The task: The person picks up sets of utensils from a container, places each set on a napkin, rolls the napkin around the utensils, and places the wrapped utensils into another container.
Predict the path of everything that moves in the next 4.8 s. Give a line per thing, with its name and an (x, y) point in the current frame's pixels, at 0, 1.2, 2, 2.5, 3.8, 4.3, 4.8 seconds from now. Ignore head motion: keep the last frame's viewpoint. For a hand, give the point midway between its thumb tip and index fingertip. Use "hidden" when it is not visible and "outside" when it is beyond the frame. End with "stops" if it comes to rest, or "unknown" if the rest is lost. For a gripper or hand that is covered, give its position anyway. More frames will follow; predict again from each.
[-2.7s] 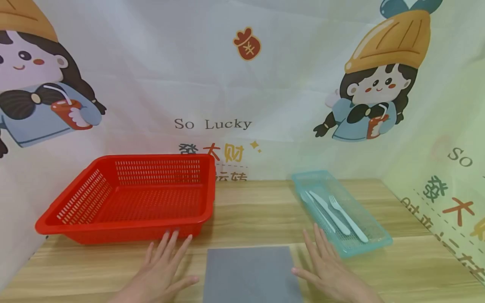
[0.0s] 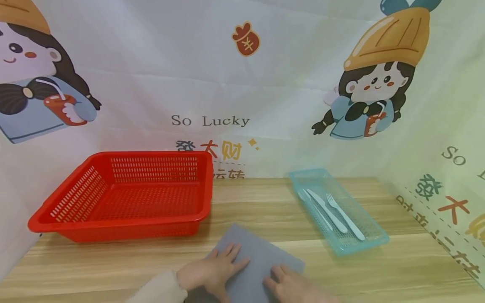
left hand: (237, 273) (235, 269) (232, 275) (236, 266) (306, 198) (310, 203) (302, 199)
right hand: (258, 287) (256, 271) (259, 268) (267, 251) (309, 205) (311, 207) unknown

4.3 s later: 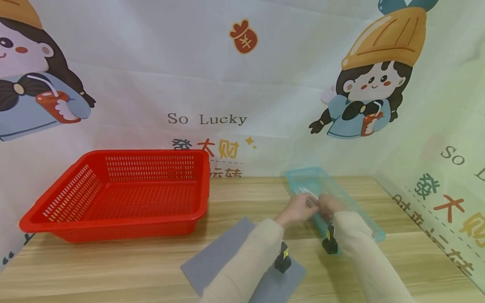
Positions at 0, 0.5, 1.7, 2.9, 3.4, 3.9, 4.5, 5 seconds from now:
pale blue plastic spoon: hidden hidden (278, 201) (242, 228) (239, 235) (236, 236) stops
left hand: (307, 201) (299, 197) (269, 201) (238, 221) (235, 227) (232, 229) stops

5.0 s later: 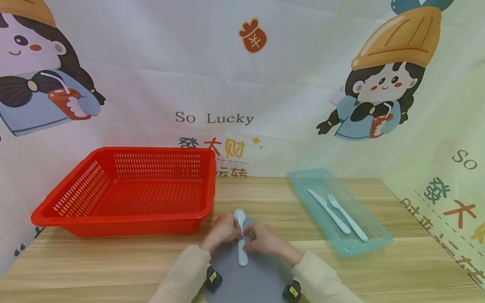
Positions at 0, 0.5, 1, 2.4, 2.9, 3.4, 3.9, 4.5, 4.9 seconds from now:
pale blue plastic knife: (330, 211) (330, 211) (330, 211) (330, 211) (330, 211) (327, 210) (326, 208) (327, 203) (317, 195)
left hand: (236, 230) (234, 227) (241, 219) (297, 185) (304, 190) (309, 197) (310, 200) (307, 198) (301, 193)
right hand: (238, 235) (238, 233) (245, 225) (309, 188) (308, 199) unknown

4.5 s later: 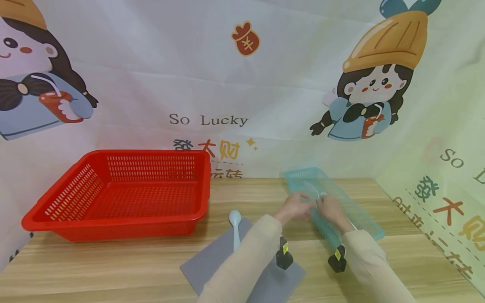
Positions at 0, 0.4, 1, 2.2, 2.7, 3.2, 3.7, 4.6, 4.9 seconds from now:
pale blue plastic knife: (320, 203) (309, 195) (290, 198) (258, 215) (249, 214) (246, 224) (246, 234) stops
left hand: (301, 198) (295, 193) (284, 198) (256, 213) (248, 215) (241, 220) (235, 235) stops
right hand: (308, 200) (297, 189) (281, 197) (253, 209) (247, 216) (242, 226) (242, 233) stops

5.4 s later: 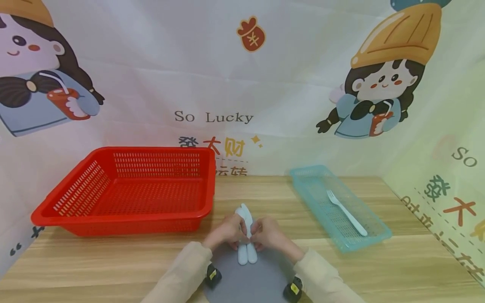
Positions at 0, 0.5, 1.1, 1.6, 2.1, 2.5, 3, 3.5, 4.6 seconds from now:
pale blue plastic knife: (249, 234) (249, 235) (249, 224) stops
pale blue plastic fork: (346, 212) (346, 212) (346, 212) (346, 212) (346, 212) (346, 212) (344, 212) (339, 215) (316, 196)
left hand: (241, 232) (241, 230) (263, 207) (281, 198) (296, 191) (306, 194) (315, 202) (316, 205) (304, 194)
right hand: (245, 231) (245, 227) (257, 212) (283, 200) (314, 189) (325, 199) (325, 206) (326, 211) (304, 189)

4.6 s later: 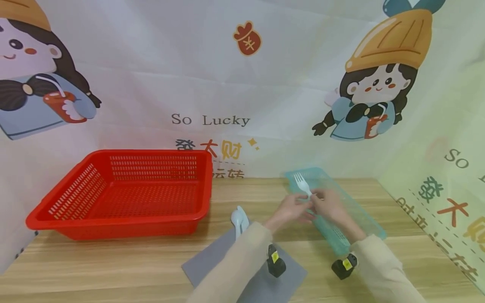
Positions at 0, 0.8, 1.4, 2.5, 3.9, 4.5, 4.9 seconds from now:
pale blue plastic fork: (312, 198) (290, 210) (275, 212) (260, 228) (252, 238) stops
left hand: (300, 196) (283, 209) (272, 207) (252, 222) (240, 235) stops
right hand: (301, 191) (281, 199) (268, 202) (253, 222) (248, 229) stops

